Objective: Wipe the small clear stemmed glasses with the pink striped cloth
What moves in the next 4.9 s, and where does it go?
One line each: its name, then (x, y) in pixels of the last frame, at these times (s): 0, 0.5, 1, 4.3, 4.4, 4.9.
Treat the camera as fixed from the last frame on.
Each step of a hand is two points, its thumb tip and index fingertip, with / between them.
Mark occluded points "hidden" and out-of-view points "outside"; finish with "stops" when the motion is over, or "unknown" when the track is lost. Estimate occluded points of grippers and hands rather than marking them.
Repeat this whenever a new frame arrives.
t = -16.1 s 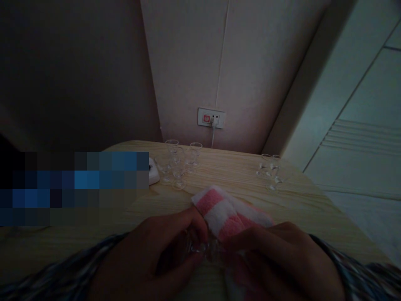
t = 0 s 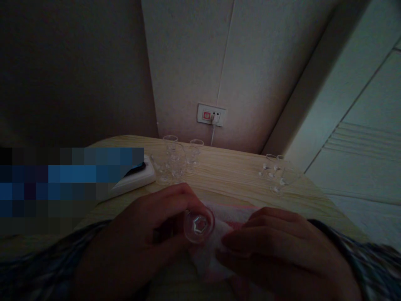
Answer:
pink and white striped cloth: (229, 238) (225, 245) (221, 240) (234, 233) stops
right hand: (241, 259)/(224, 257) (227, 233)/(212, 227) (209, 247)/(201, 231) (245, 227)/(223, 224) (244, 224)/(231, 229) (246, 232)/(236, 234)

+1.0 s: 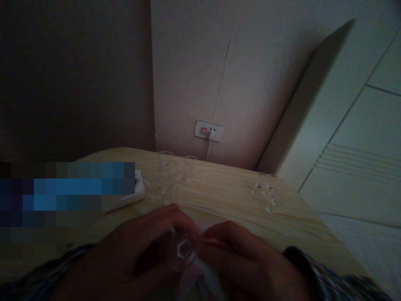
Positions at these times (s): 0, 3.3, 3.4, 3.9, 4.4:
small clear stemmed glass: (184, 249) (191, 248) stops
pink and white striped cloth: (208, 272) (220, 264) (223, 262) (221, 260) (225, 273)
left hand: (189, 256)/(187, 249) (186, 244)/(187, 245) (189, 242)/(190, 243) (177, 238)/(180, 237) (187, 244)/(187, 254)
right hand: (193, 280)/(187, 259) (232, 257)/(209, 254) (232, 253)/(217, 259) (233, 263)/(223, 266) (234, 265)/(228, 251)

